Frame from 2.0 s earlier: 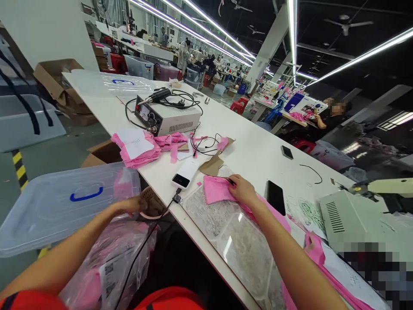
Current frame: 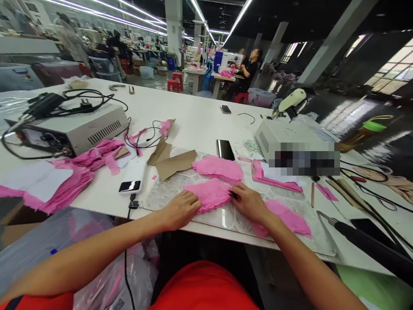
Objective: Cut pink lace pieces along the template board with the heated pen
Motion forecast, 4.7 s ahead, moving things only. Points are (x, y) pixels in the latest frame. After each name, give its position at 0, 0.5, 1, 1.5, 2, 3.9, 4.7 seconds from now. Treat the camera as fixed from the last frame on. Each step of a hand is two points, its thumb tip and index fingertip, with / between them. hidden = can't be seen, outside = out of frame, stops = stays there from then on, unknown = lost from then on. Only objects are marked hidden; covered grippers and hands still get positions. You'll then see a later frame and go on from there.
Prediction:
pink lace piece: (210, 194) (216, 194) (211, 197) (213, 201) (208, 205) (216, 204) (216, 204)
small black thread snips: (233, 195) (238, 194) (254, 199) (242, 192) (235, 190) hidden (233, 197)
left hand: (196, 209)/(196, 211) (208, 222)/(211, 215) (231, 200)/(231, 198) (228, 190)/(226, 195) (224, 195)/(226, 191) (228, 192)/(223, 197) (228, 192)/(225, 196)
right hand: (233, 197)/(229, 195) (237, 195)/(234, 195) (247, 203)/(241, 203) (232, 195)/(233, 202) (231, 193)/(231, 197) unknown

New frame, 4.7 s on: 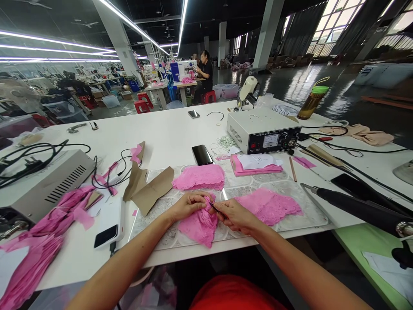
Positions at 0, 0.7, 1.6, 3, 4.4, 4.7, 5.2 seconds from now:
pink lace piece: (201, 222) (202, 222) (211, 208) (210, 203) (211, 203) (209, 205) (208, 213)
small black thread snips: (216, 208) hidden (239, 201) (218, 215) (217, 213) (216, 213) (224, 205)
left hand: (209, 205)/(209, 210) (211, 204)/(210, 209) (214, 245)/(211, 237) (205, 222)/(208, 223) (202, 221)/(198, 228) (205, 222)/(196, 227) (209, 220)/(202, 226)

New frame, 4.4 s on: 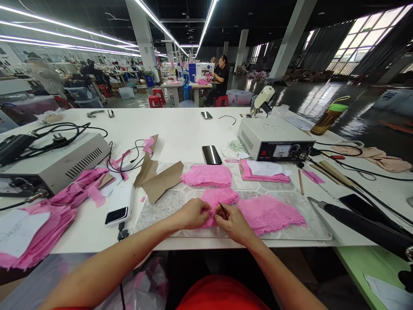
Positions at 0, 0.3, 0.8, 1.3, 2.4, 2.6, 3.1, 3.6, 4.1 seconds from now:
pink lace piece: (218, 200) (217, 201) (214, 208) (213, 209) (214, 205) (215, 205) (215, 204) (217, 200) (222, 209)
small black thread snips: (223, 210) (222, 209) (230, 204) (232, 201) (220, 217) (220, 217) (221, 216) (233, 199) (244, 196)
left hand: (208, 215)/(204, 220) (211, 216)/(202, 219) (216, 214)/(207, 219) (215, 216)/(213, 221) (216, 217)/(217, 222) (217, 218)/(217, 223) (218, 217)/(216, 224) (228, 237)/(220, 232) (227, 220)/(227, 217)
right hand: (215, 216)/(216, 219) (213, 216)/(214, 219) (218, 207)/(219, 206) (229, 199)/(225, 207) (217, 213)/(219, 228) (217, 213)/(215, 226) (221, 211)/(218, 224) (242, 203)/(222, 192) (241, 199)/(235, 198)

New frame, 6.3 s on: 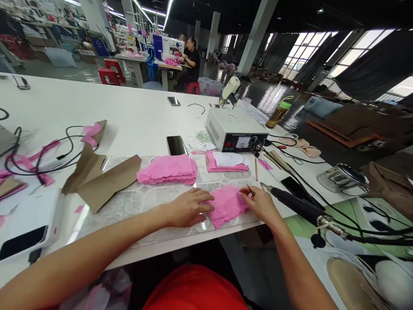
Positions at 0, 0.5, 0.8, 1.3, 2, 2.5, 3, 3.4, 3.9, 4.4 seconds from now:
pink lace piece: (227, 204) (217, 205) (212, 202) (211, 201) (213, 198) stops
small black thread snips: (250, 191) (248, 196) (249, 202) (249, 204) (247, 209) (245, 211) stops
left hand: (206, 217)/(212, 211) (206, 211)/(207, 215) (236, 207)/(236, 211) (236, 204)/(238, 209) (238, 210)/(237, 211) (236, 216)/(236, 212) (235, 217)/(236, 213) (234, 217)/(234, 214) stops
right hand: (243, 192)/(240, 192) (240, 197)/(238, 197) (241, 205)/(240, 207) (243, 206)/(241, 207) (249, 212)/(240, 202) (247, 214)/(239, 207) stops

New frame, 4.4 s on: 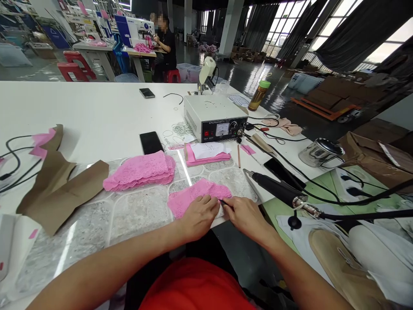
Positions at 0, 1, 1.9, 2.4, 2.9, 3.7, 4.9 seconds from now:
pink lace piece: (197, 194) (197, 194) (205, 199) (201, 201) stops
small black thread snips: (224, 203) (223, 202) (231, 196) (213, 209) (204, 221) (199, 221) (197, 221)
left hand: (214, 212)/(217, 210) (214, 212)/(218, 208) (198, 202)/(205, 203) (188, 217)/(191, 219) (185, 215)/(191, 214) (186, 219)/(190, 219) (187, 227)/(191, 225)
right hand: (226, 205)/(222, 200) (225, 205)/(220, 200) (227, 199)/(225, 190) (212, 209)/(210, 202) (202, 223)/(201, 225) stops

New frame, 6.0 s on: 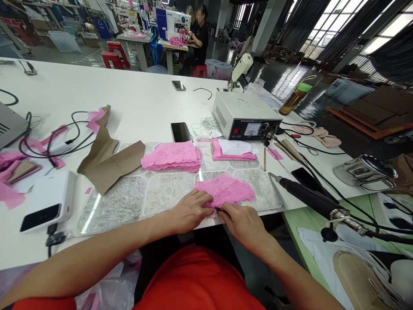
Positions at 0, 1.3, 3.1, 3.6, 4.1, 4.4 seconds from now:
pink lace piece: (226, 189) (228, 188) (172, 155) (170, 162) stops
small black thread snips: (219, 209) (268, 192) hidden hidden hidden (183, 187)
brown cardboard template: (115, 165) (115, 165) (115, 165) (125, 164) (97, 158) (132, 164)
left hand: (212, 212)/(213, 213) (225, 209)/(225, 209) (156, 153)/(153, 153) (122, 175)/(125, 173) (76, 157)/(94, 158) (120, 171)/(122, 164)
right hand: (222, 211)/(224, 215) (258, 190)/(262, 196) (198, 152)/(192, 147) (208, 179)/(209, 176) unknown

